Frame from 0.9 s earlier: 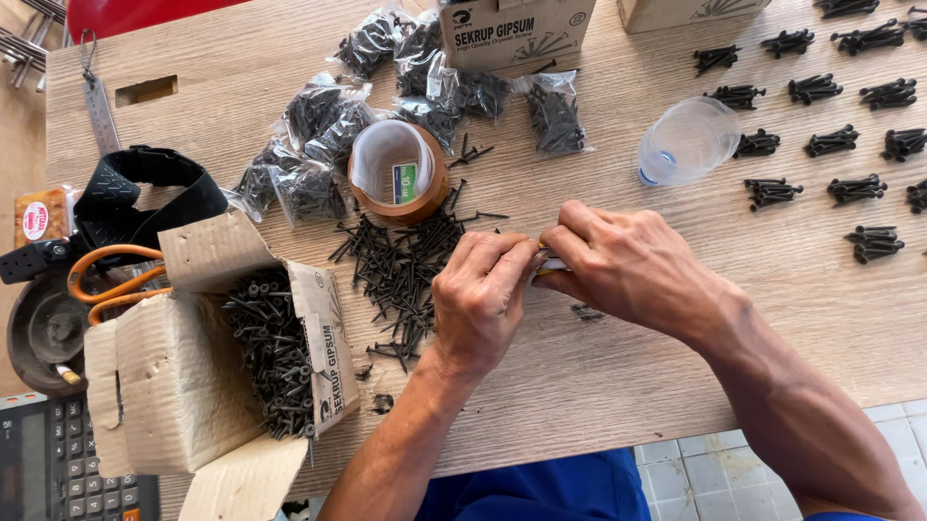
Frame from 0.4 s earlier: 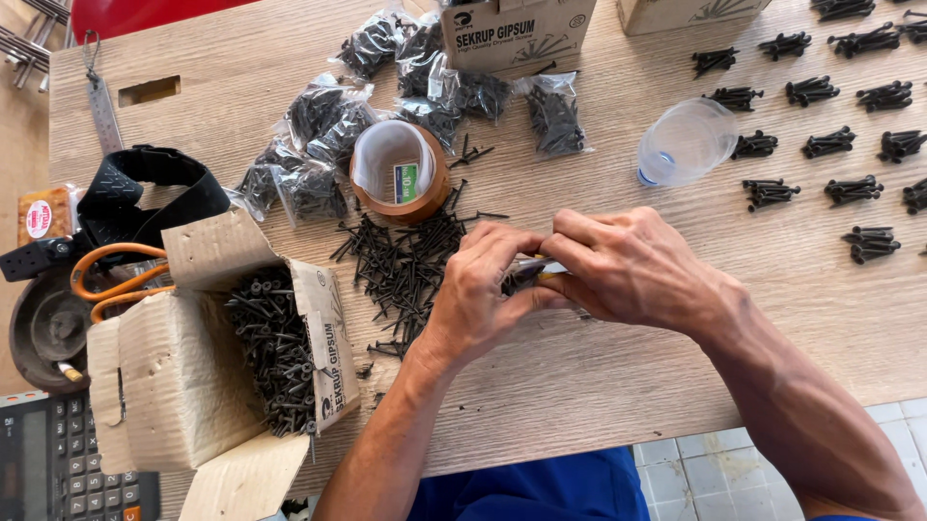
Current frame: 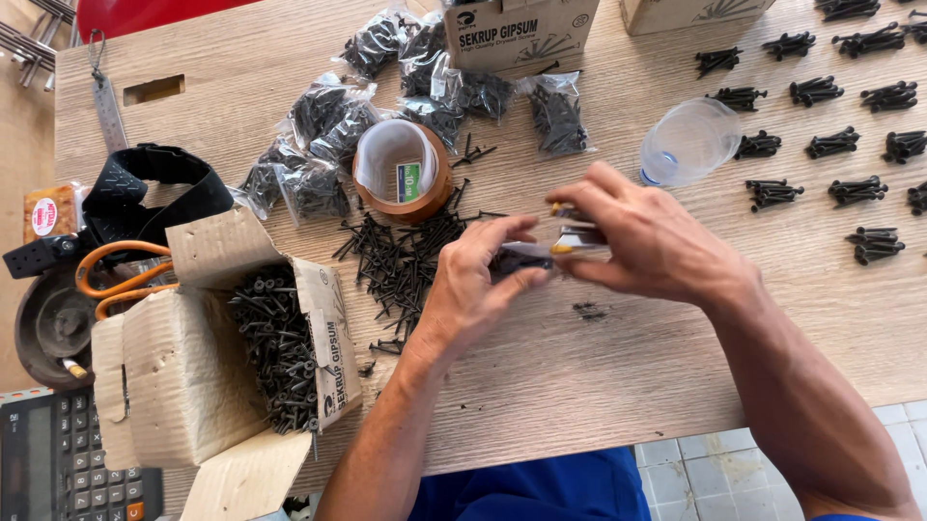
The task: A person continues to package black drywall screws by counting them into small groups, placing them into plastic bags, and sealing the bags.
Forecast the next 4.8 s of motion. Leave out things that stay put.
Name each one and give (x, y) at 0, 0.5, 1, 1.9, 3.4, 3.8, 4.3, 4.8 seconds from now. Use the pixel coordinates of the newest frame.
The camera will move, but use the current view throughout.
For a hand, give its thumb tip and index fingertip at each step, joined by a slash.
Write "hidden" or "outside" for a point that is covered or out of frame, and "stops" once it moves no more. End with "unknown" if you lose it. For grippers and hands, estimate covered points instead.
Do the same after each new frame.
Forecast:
small clear bag of black screws: (521, 260) (512, 243) (533, 190) (546, 188) (531, 198) (534, 198) (621, 65) (617, 69)
left hand: (552, 280)/(535, 223) (506, 222)/(508, 222) (552, 212)/(530, 185) (551, 203)/(544, 228) (529, 206)/(523, 189) (532, 208)/(523, 187) (505, 197)/(494, 177) (502, 195)/(499, 184)
right hand: (561, 272)/(553, 203) (565, 244)/(560, 191) (556, 199)/(561, 152) (547, 224)/(547, 182) (551, 234)/(553, 176) (547, 224)/(545, 182) (629, 69)/(639, 47) (621, 63)/(629, 31)

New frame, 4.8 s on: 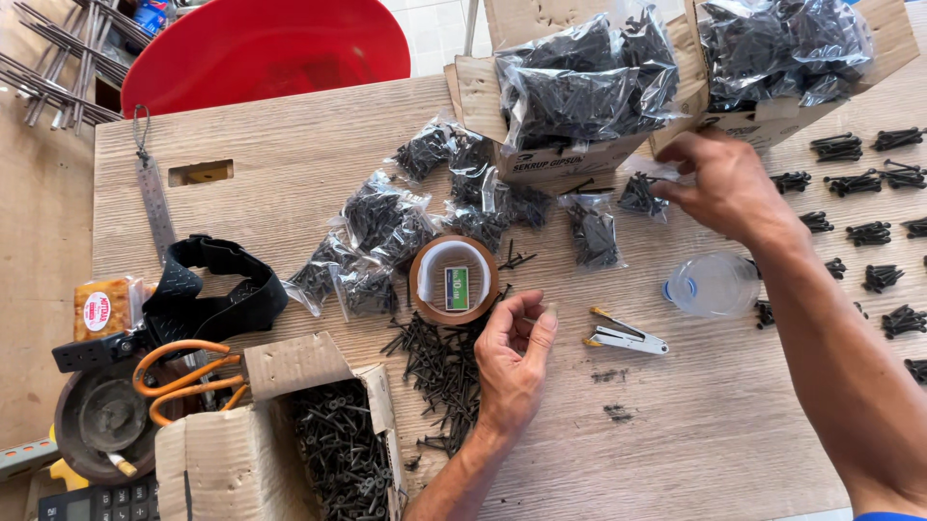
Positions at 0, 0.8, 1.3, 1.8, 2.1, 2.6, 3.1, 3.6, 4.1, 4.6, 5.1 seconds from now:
empty clear plastic bag: hidden hidden (485, 254) (483, 235) (558, 240) (555, 272) (549, 329) (585, 333) (588, 335) (587, 345) (575, 347)
clear bottle-top funnel with blue ring: (711, 287) (711, 287) (711, 287) (711, 287) (711, 287) (711, 287) (711, 287) (707, 276) (702, 284) (675, 292) (655, 300)
left hand: (550, 316)/(544, 299) (420, 316)/(427, 302) (459, 315)/(434, 285) (458, 299)/(416, 272) (425, 285)/(435, 280) (510, 306)/(468, 305) (585, 362)/(530, 285) (589, 345)/(578, 343) (585, 342)/(567, 346) (583, 340)/(572, 346) (567, 337)/(565, 346)
right hand: (651, 192)/(657, 161) (485, 285)/(485, 291) (499, 297)/(504, 288) (499, 254)/(507, 256) (588, 232)/(590, 238) (591, 249)/(587, 256) (577, 307)/(579, 316) (672, 299)/(687, 275) (761, 311)/(767, 282) (733, 308)/(731, 284) (704, 322)/(708, 299)

